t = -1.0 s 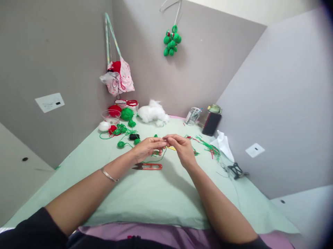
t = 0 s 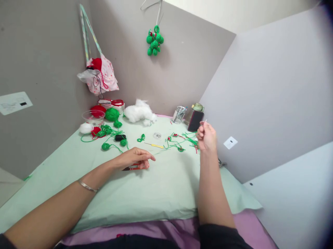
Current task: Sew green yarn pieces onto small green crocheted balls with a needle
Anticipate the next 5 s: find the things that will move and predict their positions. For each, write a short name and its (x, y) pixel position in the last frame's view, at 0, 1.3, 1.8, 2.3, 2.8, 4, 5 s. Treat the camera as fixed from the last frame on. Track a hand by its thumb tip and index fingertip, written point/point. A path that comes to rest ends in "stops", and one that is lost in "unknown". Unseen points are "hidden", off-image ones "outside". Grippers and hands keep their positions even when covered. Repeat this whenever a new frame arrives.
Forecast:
small green crocheted piece with yarn tail: hidden (148, 149) (146, 141) (144, 151) (145, 149) (144, 150) (147, 154)
metal sewing needle: (204, 122) hidden hidden hidden hidden (149, 149) (149, 151)
right hand: (203, 122)/(200, 124) (150, 147)/(151, 152) (148, 149)/(149, 148) (144, 151)/(146, 151) (145, 151)/(147, 151) (153, 147)/(150, 148) (151, 151)/(149, 152)

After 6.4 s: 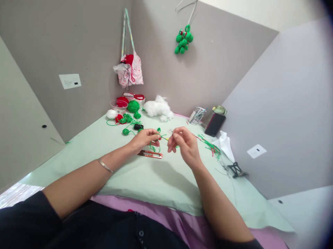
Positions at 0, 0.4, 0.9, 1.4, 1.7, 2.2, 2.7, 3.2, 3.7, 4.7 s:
metal sewing needle: (172, 133) (224, 117) (228, 125) (170, 130) (169, 129) (169, 129) (169, 130) (169, 130) (169, 131) (173, 129)
right hand: (175, 135)/(174, 136) (221, 120)/(221, 122) (232, 122)/(230, 126) (174, 134)/(171, 133) (167, 137)/(166, 137) (167, 138)/(164, 137) (163, 140)/(161, 138) (165, 138)/(166, 137) (168, 137)/(167, 140) (176, 133)/(172, 125)

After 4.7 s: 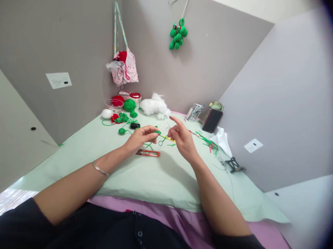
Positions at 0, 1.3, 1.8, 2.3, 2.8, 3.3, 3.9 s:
small green crocheted piece with yarn tail: (158, 132) (158, 136) stops
metal sewing needle: (169, 127) (165, 134) (165, 135) (163, 136) stops
left hand: (159, 135)/(160, 133) (159, 138)/(161, 137) stops
right hand: (172, 131)/(167, 123) (170, 132)/(164, 134) (170, 133)/(165, 135) (169, 134)/(163, 136) (169, 135)/(164, 136) (167, 136)/(163, 137) (168, 136)/(161, 136)

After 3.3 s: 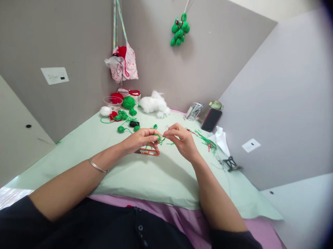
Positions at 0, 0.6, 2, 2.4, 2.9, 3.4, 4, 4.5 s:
metal sewing needle: (162, 136) (161, 135) (163, 140) (164, 134) (162, 133) (160, 134) (182, 125) (235, 114)
right hand: (167, 135)/(162, 137) (168, 135)/(161, 135) (166, 140)/(163, 140) (165, 135)/(165, 136) (166, 135)/(162, 136) (165, 137)/(159, 136) (181, 125)/(178, 128) (231, 116)/(228, 118)

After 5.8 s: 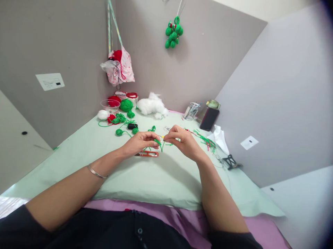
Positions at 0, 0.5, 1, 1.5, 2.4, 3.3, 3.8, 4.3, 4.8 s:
metal sewing needle: (163, 140) (158, 138) (167, 129) (211, 115) (164, 139) (156, 141) (206, 115) (168, 135) (163, 139)
left hand: (159, 144)/(160, 142) (160, 142)/(159, 141) (161, 148)/(154, 145) (158, 147)/(158, 144) (158, 143)/(161, 142) (161, 142)/(157, 143) (160, 150)/(153, 146) (158, 144)/(159, 141) (159, 144)/(161, 142)
right hand: (167, 139)/(163, 141) (162, 140)/(156, 140) (171, 130)/(170, 131) (213, 116)/(212, 115) (169, 138)/(165, 141) (160, 141)/(155, 142) (206, 117)/(202, 118) (171, 135)/(169, 137) (168, 138)/(165, 141)

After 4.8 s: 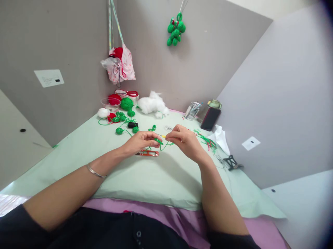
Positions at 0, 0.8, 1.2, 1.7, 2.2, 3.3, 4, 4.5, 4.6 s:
metal sewing needle: (164, 139) (164, 139) (163, 140) (162, 137) (156, 139) (178, 126) (165, 139) stops
left hand: (160, 143)/(162, 141) (160, 142)/(162, 141) (160, 142)/(162, 142) (160, 140)/(159, 141) (161, 144)/(155, 143) (159, 144)/(159, 141) stops
right hand: (169, 138)/(166, 141) (168, 139)/(164, 141) (167, 140)/(163, 142) (164, 139)/(163, 139) (160, 140)/(156, 143) (181, 127)/(181, 127) (170, 138)/(166, 141) stops

